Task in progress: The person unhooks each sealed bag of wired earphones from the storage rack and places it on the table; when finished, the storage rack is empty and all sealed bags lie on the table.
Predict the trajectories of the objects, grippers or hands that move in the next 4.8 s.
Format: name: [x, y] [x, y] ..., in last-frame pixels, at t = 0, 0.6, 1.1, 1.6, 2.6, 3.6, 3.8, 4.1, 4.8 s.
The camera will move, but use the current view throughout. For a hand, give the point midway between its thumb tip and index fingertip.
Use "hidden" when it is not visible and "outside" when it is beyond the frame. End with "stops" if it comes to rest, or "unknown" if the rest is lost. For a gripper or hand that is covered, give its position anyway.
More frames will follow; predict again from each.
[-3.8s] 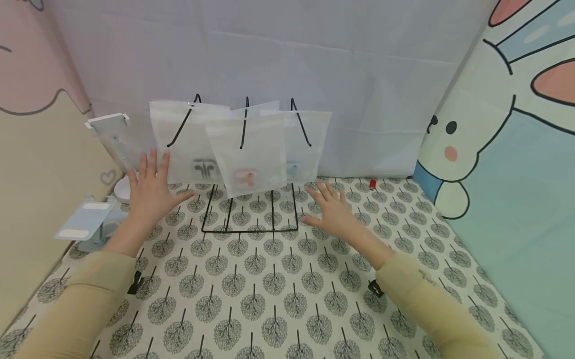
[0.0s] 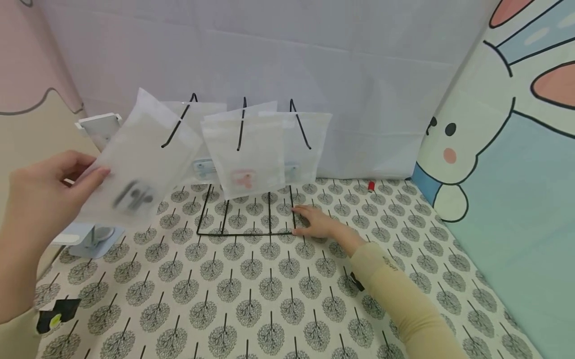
sealed bag of black earphones: [142, 165] [123, 179] [126, 209] [129, 239] [143, 280] [134, 297] [133, 298] [132, 298] [141, 297]
left hand: [104, 170] [77, 185] unknown

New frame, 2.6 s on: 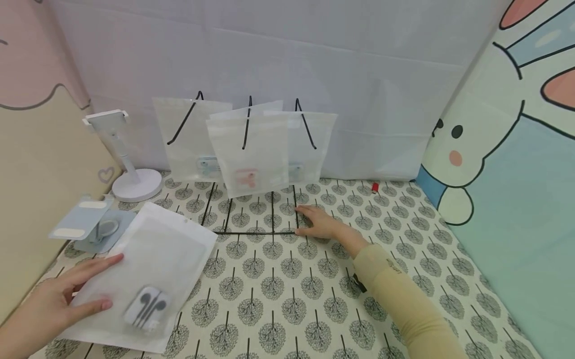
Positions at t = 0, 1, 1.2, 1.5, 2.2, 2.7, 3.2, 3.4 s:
sealed bag of black earphones: [146, 276] [138, 293] [137, 294] [136, 294] [145, 293] stops
left hand: [116, 279] [105, 307] [103, 310] [100, 304] [137, 223] [153, 164] [162, 140] [163, 136]

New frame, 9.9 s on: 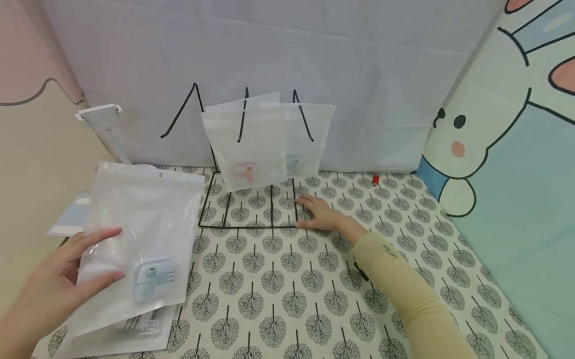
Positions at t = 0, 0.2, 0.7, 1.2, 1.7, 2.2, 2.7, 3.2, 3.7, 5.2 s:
sealed bag of blue earphones: [139, 244] [151, 252] [181, 268] [210, 277] [224, 284] stops
left hand: [117, 254] [130, 256] [163, 268] [196, 274] [211, 284] [205, 294] [201, 295] [197, 232] [205, 205] [204, 211]

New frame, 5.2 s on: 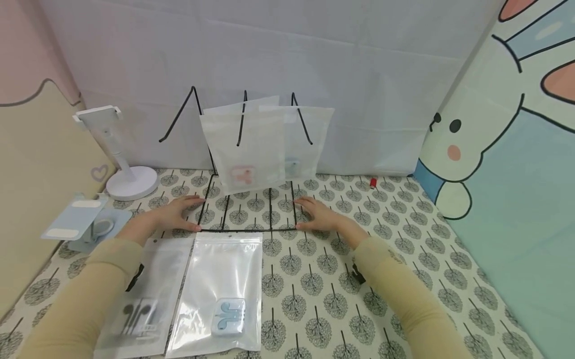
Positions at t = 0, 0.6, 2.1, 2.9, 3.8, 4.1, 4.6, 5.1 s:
sealed bag of pink earphones: [247, 151] [247, 151] [253, 151] [276, 147] [280, 151] [280, 152] [281, 160] [286, 164]
right hand: [293, 212] [290, 176] [285, 170] [308, 156] [318, 159] [317, 162] [321, 175] [329, 182]

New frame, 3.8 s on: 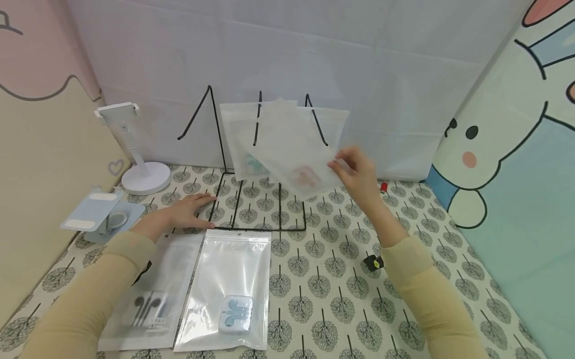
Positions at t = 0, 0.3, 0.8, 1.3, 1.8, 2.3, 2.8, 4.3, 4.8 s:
sealed bag of pink earphones: [293, 153] [293, 154] [294, 161] [299, 166] [300, 166] [308, 164] [330, 161] [336, 249] [328, 257]
right hand: [331, 162] [329, 164] [333, 178] [341, 185] [344, 186] [354, 183] [375, 184] [362, 248] [349, 256]

